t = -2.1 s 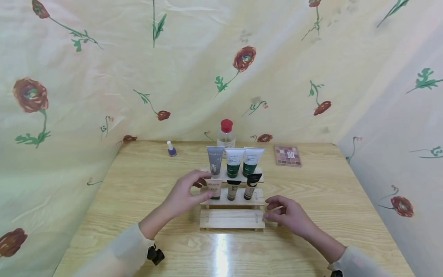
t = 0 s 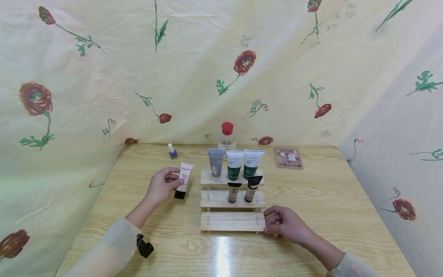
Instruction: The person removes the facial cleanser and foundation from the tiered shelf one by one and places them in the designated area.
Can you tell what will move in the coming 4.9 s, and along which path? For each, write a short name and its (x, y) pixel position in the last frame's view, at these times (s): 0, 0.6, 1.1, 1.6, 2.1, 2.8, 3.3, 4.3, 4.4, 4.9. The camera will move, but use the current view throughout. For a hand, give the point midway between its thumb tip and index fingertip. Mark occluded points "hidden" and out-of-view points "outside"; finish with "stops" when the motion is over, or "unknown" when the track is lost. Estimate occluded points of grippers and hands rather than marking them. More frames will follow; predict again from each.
small tan foundation tube with black ends: (233, 192) (233, 192) (233, 192) (233, 192) (233, 192) (233, 193) (233, 193) (172, 183) (169, 183) (165, 186)
left hand: (189, 176) (187, 181) (185, 183) (183, 178) (213, 178) (239, 190) (241, 190) (179, 177) (177, 176) (173, 179)

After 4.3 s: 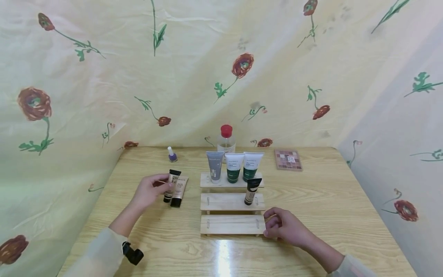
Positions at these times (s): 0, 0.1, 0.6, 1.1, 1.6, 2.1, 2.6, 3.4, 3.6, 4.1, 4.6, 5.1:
small tan foundation tube with black ends: (171, 186) (169, 186) (165, 189) (164, 192) stops
black and beige foundation tube: (251, 192) (251, 192) (251, 192) (251, 192) (251, 192) (251, 192) (251, 192) (251, 191) (251, 191) (250, 192) (213, 194) (159, 180)
left hand: (179, 180) (176, 179) (172, 182) (172, 185) (170, 186) (173, 174) (222, 184) (258, 187) (259, 188) (258, 189) (221, 190) (166, 174)

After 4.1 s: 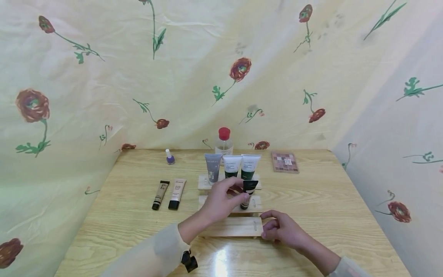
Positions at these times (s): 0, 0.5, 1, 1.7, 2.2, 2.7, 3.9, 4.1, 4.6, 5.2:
black and beige foundation tube: (248, 194) (211, 196) (157, 182) (145, 194) (146, 197) (146, 198) (148, 195) stops
gray facial cleanser tube: (213, 168) (213, 168) (213, 168) (213, 168) (213, 168) (213, 168) (213, 169) (213, 169) (213, 169) (190, 186)
left hand: (256, 190) (219, 192) (164, 175) (153, 184) (154, 187) (153, 185) (219, 167) (221, 167) (220, 167) (198, 183)

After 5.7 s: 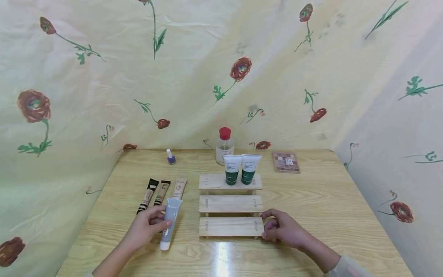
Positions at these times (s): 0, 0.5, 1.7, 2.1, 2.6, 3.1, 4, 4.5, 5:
gray facial cleanser tube: (170, 222) (165, 234) (162, 236) stops
white and green facial cleanser tube: (232, 169) (232, 169) (232, 169) (232, 169) (232, 169) (232, 170) (230, 169) (195, 186) (157, 212)
left hand: (177, 215) (174, 226) (169, 227) (179, 197) (218, 171) (235, 168) (235, 167) (199, 181) (162, 206)

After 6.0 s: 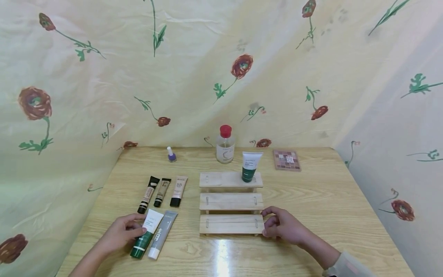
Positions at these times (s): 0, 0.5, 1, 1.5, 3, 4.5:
white and green facial cleanser tube: (249, 167) (249, 167) (249, 167) (249, 167) (250, 167) (152, 196)
left hand: (154, 224) (153, 225) (151, 216) (188, 181) (254, 164) (158, 189)

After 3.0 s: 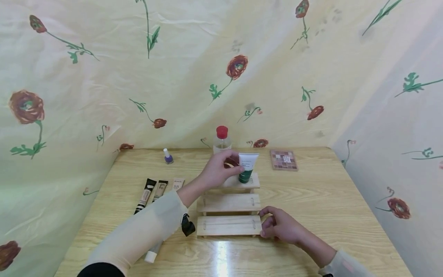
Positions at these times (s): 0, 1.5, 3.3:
white and green facial cleanser tube: (246, 168) (149, 199) (120, 242)
left hand: (251, 164) (154, 191) (128, 231)

